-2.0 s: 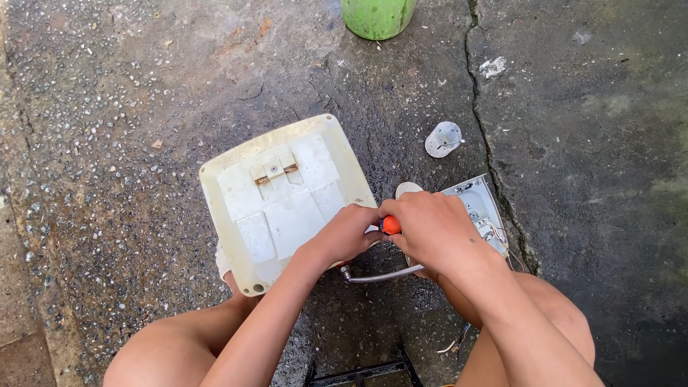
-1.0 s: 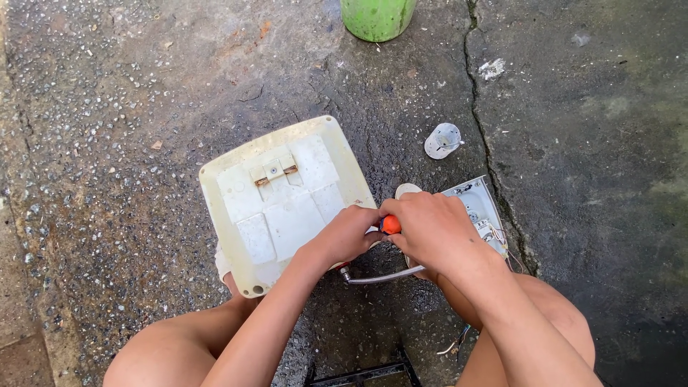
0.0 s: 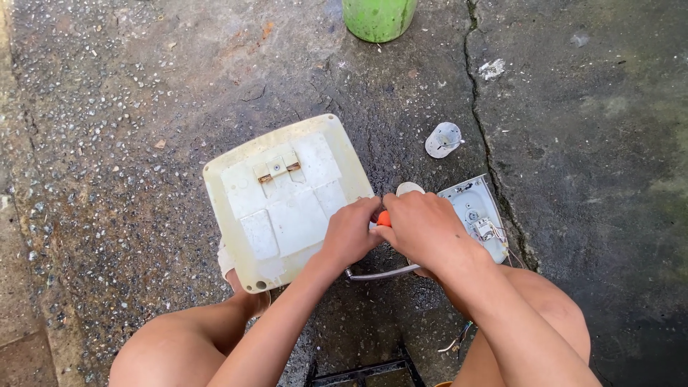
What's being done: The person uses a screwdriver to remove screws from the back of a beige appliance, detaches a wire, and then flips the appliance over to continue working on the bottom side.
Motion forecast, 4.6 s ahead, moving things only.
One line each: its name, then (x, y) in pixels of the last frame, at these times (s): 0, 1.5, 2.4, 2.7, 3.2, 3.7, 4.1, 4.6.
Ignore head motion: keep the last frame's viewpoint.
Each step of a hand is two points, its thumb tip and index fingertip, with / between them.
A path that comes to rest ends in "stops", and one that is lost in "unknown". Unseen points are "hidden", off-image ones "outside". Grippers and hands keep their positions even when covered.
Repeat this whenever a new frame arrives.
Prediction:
left hand: (389, 234)/(381, 218) (386, 237)/(388, 229) (385, 237)/(388, 229) (383, 236)/(388, 228) (384, 236)/(387, 227) (384, 235)/(386, 225) (401, 245)/(385, 224) (394, 235)/(384, 223)
right hand: (385, 233)/(395, 218) (400, 234)/(393, 223) (399, 232)/(394, 224) (397, 231)/(393, 221) (400, 232)/(396, 220) (390, 228)/(403, 216) (389, 239)/(396, 222) (391, 220)/(401, 214)

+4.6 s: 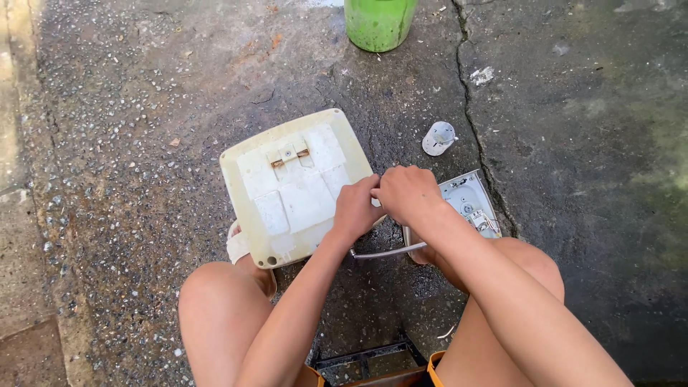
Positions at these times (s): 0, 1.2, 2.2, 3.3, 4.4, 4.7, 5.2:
orange-handled screwdriver: hidden hidden hidden (387, 186) (379, 189) (377, 200) (379, 192)
left hand: (388, 206)/(380, 195) (389, 201)/(380, 195) (390, 207)/(382, 196) (382, 203)/(378, 200) (375, 203)/(379, 200) (371, 206)/(378, 198) (380, 206)/(376, 202)
right hand: (385, 190)/(395, 186) (382, 186)/(391, 177) (388, 197)/(395, 183) (387, 193)/(384, 176) (389, 176)/(388, 164) (388, 169)/(388, 163) (385, 190)/(390, 188)

